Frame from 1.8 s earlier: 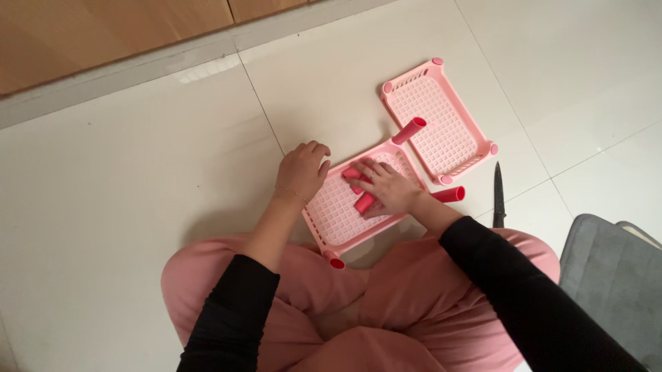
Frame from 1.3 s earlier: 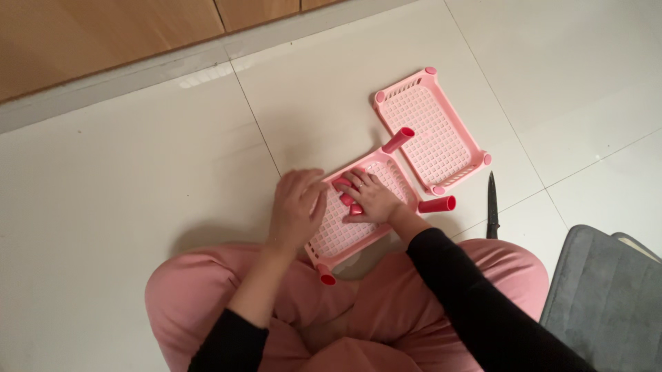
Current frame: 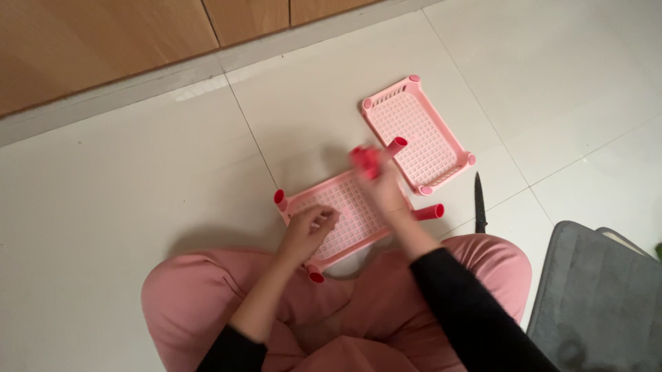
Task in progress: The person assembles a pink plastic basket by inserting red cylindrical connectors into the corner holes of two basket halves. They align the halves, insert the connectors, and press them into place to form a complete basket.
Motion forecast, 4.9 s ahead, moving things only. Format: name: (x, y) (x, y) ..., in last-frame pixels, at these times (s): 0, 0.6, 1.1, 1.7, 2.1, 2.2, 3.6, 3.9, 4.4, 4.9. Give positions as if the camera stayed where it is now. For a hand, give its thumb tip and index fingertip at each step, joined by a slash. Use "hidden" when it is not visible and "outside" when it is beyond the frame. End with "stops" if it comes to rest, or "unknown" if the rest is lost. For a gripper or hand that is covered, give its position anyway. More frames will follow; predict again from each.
pink basket tray with red posts: (343, 215) (339, 204) (339, 203) (336, 207) (338, 235) stops
pink perforated basket tray: (418, 136) (418, 136) (418, 136) (425, 128) (393, 134) (368, 162) (323, 224) (324, 223) (336, 209) (340, 195)
short red connector: (360, 157) (458, 199) (419, 196) stops
short red connector: (370, 172) (468, 218) (440, 209) stops
short red connector: (365, 164) (463, 207) (437, 187) stops
short red connector: (372, 156) (421, 173) (449, 183) stops
left hand: (336, 219)/(337, 217) (306, 229)/(300, 242) (299, 214)/(290, 234) (279, 216)/(292, 236) (247, 220)/(271, 219) (252, 221)/(277, 221) (280, 234)/(284, 233) (280, 237)/(279, 230) (283, 219)/(277, 211) (283, 211)/(284, 206)
right hand: (361, 162)/(368, 156) (457, 191)/(455, 200) (446, 173)/(449, 186) (454, 157)/(454, 163) (456, 155)/(448, 151) (442, 165)/(433, 164) (412, 185)/(408, 183) (408, 187)/(409, 190) (408, 190)/(409, 182) (410, 195)/(410, 199)

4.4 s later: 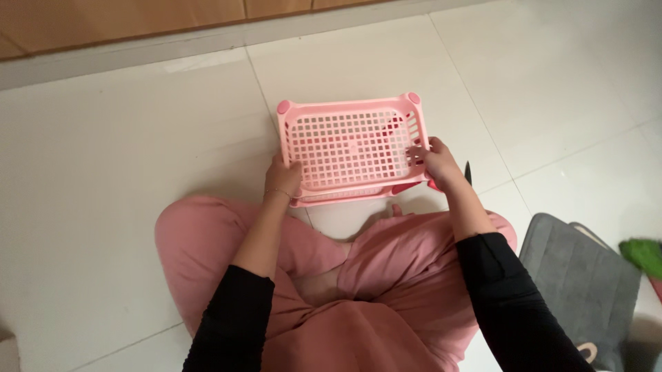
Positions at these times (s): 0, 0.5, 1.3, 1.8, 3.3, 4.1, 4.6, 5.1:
pink basket tray with red posts: (346, 193) (346, 193) (346, 193) (316, 189) (293, 147) (333, 149) (333, 149) (304, 110)
pink perforated basket tray: (353, 147) (352, 140) (353, 143) (367, 145) (320, 117) (368, 113) (362, 107) (374, 97)
left hand: (295, 165)/(289, 159) (295, 160)/(295, 157) (295, 158)/(290, 153) (350, 211)/(342, 207) (295, 204)/(300, 187) (302, 105)/(284, 101) (281, 115)/(269, 117) (259, 142)/(272, 143)
right hand: (414, 148)/(414, 143) (415, 153)/(413, 161) (414, 156)/(409, 161) (402, 147)/(423, 133) (335, 190)/(323, 179) (364, 166)/(369, 145) (373, 155)/(367, 143) (400, 119)/(390, 112)

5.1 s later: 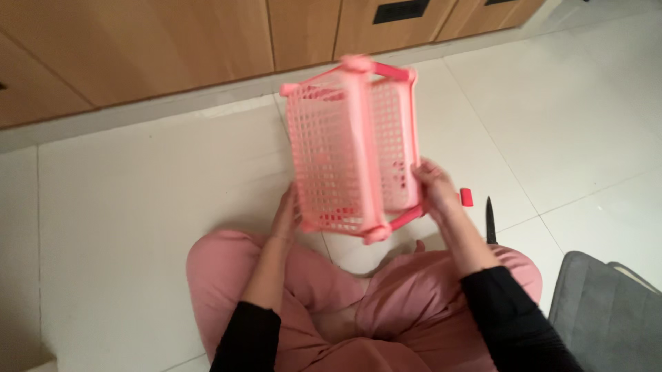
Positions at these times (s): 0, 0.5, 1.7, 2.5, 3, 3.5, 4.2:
pink basket tray with red posts: (326, 157) (357, 177) (359, 168) stops
pink perforated basket tray: (391, 145) (400, 187) (318, 182) (320, 195) stops
short red connector: (441, 212) (441, 212) (436, 183) (441, 187) (434, 192) stops
short red connector: (462, 223) (462, 223) (462, 223) (462, 223) (462, 223) (462, 223) (447, 202)
left hand: (284, 186)/(297, 185) (337, 205)/(336, 195) (357, 197)/(343, 190) (363, 199)/(353, 193) (365, 200)/(356, 193) (364, 200)/(356, 194) (366, 202)/(361, 199)
right hand: (415, 165)/(406, 158) (394, 203)/(385, 198) (443, 183)/(443, 171) (429, 184)/(445, 183) (455, 140)/(447, 144) (457, 176)/(459, 172) (440, 198)/(453, 195)

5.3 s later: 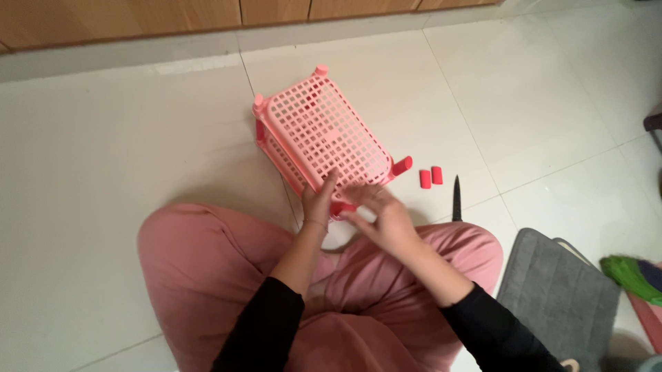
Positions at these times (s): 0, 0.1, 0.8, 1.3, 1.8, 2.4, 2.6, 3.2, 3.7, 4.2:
pink basket tray with red posts: (327, 137) (326, 136) (332, 134) (328, 136) (334, 135) (328, 135) (330, 132) (363, 130) (361, 133) (360, 134)
pink perforated basket tray: (283, 167) (282, 166) (285, 157) (295, 168) (304, 178) (310, 184) (310, 183) (293, 148) (289, 154) (289, 153)
short red connector: (402, 165) (402, 165) (402, 165) (399, 167) (403, 123) (400, 126) (400, 126) (418, 89) (403, 87) (403, 87)
short red connector: (342, 209) (344, 208) (344, 208) (339, 212) (388, 193) (385, 199) (385, 199) (439, 156) (425, 154) (425, 154)
short red connector: (425, 179) (425, 179) (425, 179) (425, 174) (409, 182) (404, 181) (417, 162) (338, 168) (318, 175) (318, 176)
left hand: (334, 169)/(328, 165) (332, 170)/(328, 167) (339, 172)/(309, 160) (304, 152)/(294, 138) (341, 173)/(320, 168) (264, 163)/(237, 134) (264, 159)/(246, 139) (329, 184)/(307, 173) (324, 188)/(304, 178) (327, 197)/(290, 175)
right hand: (345, 210)/(345, 189) (356, 188)/(359, 159) (467, 131)/(482, 121) (418, 178)/(424, 172) (414, 187)/(421, 179) (402, 185)/(411, 174) (411, 163)/(419, 165) (333, 175)/(337, 167) (314, 177)/(326, 174) (317, 123)/(327, 113)

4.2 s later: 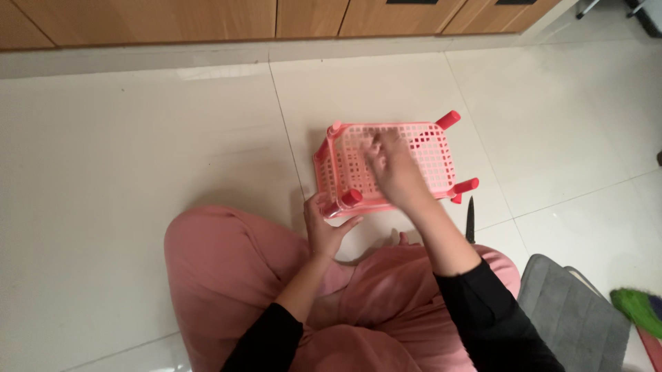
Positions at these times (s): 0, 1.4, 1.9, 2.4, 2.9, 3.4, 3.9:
pink basket tray with red posts: (395, 160) (402, 129) (417, 146) (398, 154) (376, 160) (386, 154) (388, 160)
pink perforated basket tray: (324, 174) hidden hidden (326, 194) (317, 202) (323, 198) (317, 198)
short red connector: (448, 120) (428, 71) (428, 84) (414, 91) (409, 94) stops
short red connector: (467, 186) (462, 124) (474, 132) (461, 142) (454, 146) stops
short red connector: (351, 197) (343, 207) (391, 219) (380, 222) (370, 224) stops
short red connector: (456, 198) (456, 186) (482, 142) (343, 154) (329, 158) hidden hidden
left hand: (358, 219)/(323, 195) (331, 169)/(323, 170) (372, 182)/(335, 180) (375, 185)/(333, 187) (367, 192)/(341, 195) (372, 189)/(343, 189) (364, 183)/(342, 173)
right hand: (364, 149)/(372, 140) (455, 193)/(456, 186) (477, 143)/(490, 133) (337, 156)/(350, 146) (321, 165)/(331, 154) (311, 154)/(327, 140) (317, 128)/(322, 112)

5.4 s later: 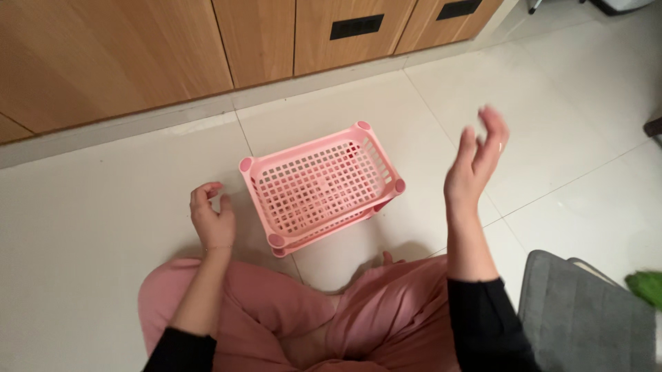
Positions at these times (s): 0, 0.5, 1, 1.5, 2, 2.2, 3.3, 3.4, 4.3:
pink basket tray with red posts: (329, 229) (329, 229) (329, 229) (329, 229) (325, 248) (324, 248) (321, 217) (321, 217) (328, 249)
pink perforated basket tray: (322, 186) (322, 186) (322, 186) (322, 186) (323, 207) stops
left hand: (226, 198)/(219, 186) (279, 188)/(257, 165) (306, 170)/(267, 134) (321, 190)/(280, 154) (278, 127)/(252, 105) (268, 102)/(246, 79) (272, 197)/(242, 167) (272, 197)/(242, 167) (260, 206)/(243, 185)
right hand: (467, 139)/(480, 124) (408, 142)/(429, 115) (386, 170)/(402, 144) (394, 182)/(399, 169) (389, 218)/(394, 202) (389, 218)/(394, 203) (359, 116)/(364, 116) (358, 124)/(367, 125) (379, 179)/(391, 161)

